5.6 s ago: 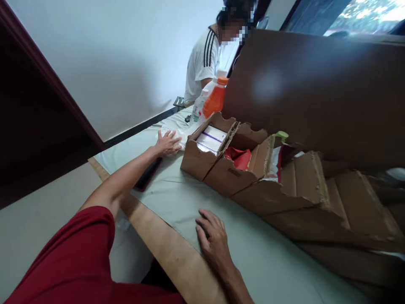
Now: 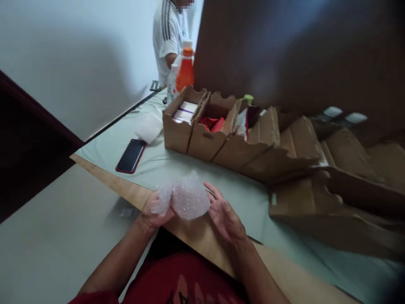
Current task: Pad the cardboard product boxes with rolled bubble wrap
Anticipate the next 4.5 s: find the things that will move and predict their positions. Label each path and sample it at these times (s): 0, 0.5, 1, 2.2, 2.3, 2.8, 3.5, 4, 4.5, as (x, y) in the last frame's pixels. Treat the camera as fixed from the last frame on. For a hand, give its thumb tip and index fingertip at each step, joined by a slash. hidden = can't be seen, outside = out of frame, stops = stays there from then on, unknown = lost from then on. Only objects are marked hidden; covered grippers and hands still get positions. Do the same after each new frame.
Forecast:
narrow bubble wrap sheet: (184, 197) (242, 228) (242, 226) (312, 249) (333, 250) (321, 259) (248, 235) (247, 230) (239, 218)
left hand: (175, 186)/(187, 186) (221, 215)/(216, 194) (223, 217)/(239, 207) (273, 221)/(261, 192) (284, 220)/(271, 190) (274, 222)/(269, 197) (246, 194)/(254, 185) (232, 246)/(242, 242) (224, 224)/(231, 209)
right hand: (220, 198)/(205, 184) (269, 233)/(267, 224) (253, 234)/(250, 219) (375, 284)/(367, 272) (402, 293)/(393, 284) (391, 298)/(383, 300) (253, 266)/(239, 265) (271, 265)/(245, 265) (240, 243)/(235, 237)

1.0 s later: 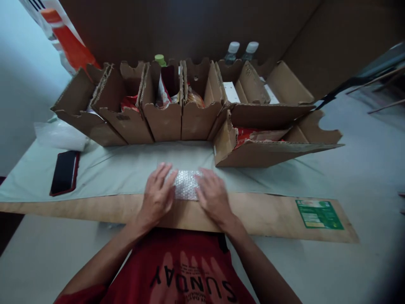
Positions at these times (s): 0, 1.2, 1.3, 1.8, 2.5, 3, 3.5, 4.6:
narrow bubble wrap sheet: (186, 185) (223, 177) (234, 171) (231, 182) (193, 190) (189, 186) (187, 178) (190, 178)
left hand: (168, 186)/(176, 171) (190, 170)/(185, 149) (196, 166)/(190, 144) (195, 171)/(192, 151) (186, 155)/(191, 145) (180, 206)/(188, 197) (175, 190)/(175, 175) (181, 176)/(184, 169)
right hand: (198, 186)/(194, 176) (263, 181)/(259, 175) (274, 178)/(271, 175) (274, 184)/(271, 188) (198, 212)/(194, 216) (206, 204)/(194, 214) (192, 198)/(188, 196) (194, 182)/(193, 171)

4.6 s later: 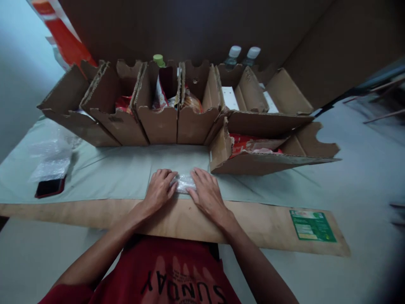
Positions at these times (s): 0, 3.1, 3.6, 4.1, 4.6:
cardboard box with red snack packets: (268, 149) (301, 125) (285, 158) (316, 180) (322, 150)
right hand: (187, 188)/(186, 176) (331, 158)/(355, 133) (383, 172)/(350, 152) outside/(400, 176) (305, 177)/(308, 173)

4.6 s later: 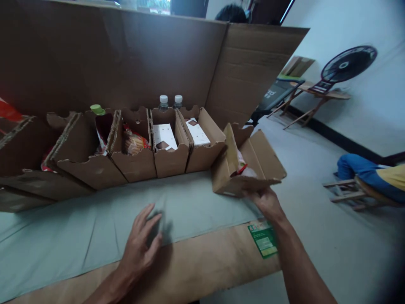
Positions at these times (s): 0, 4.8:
left hand: (158, 231)/(163, 216) outside

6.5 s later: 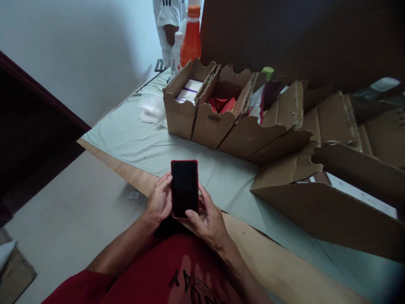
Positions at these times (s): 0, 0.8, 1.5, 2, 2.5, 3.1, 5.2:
smartphone in red case: (185, 189) (173, 177) (156, 165) hidden hidden hidden (126, 139)
cardboard box with white carton: (335, 198) (335, 198) (335, 198) (335, 198) (335, 198) (318, 198) (320, 191)
left hand: (174, 175)/(176, 170) (159, 163)/(160, 159) (143, 151)/(143, 149) unknown
right hand: (186, 210)/(195, 182) (204, 202)/(197, 192) (208, 203)/(198, 195) (228, 217)/(214, 208) (404, 302)/(384, 283) (332, 236)/(332, 223) unknown

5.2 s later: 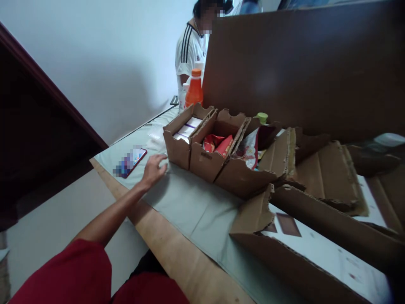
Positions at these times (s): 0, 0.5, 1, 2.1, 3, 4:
wide bubble wrap sheet: (158, 139) (155, 138) (165, 220) (222, 278) (232, 296) outside
left hand: (167, 165)/(170, 160) (155, 133)/(153, 134) (160, 213)/(152, 212) (200, 241)/(205, 226) (214, 267)/(225, 264) outside/(206, 296)

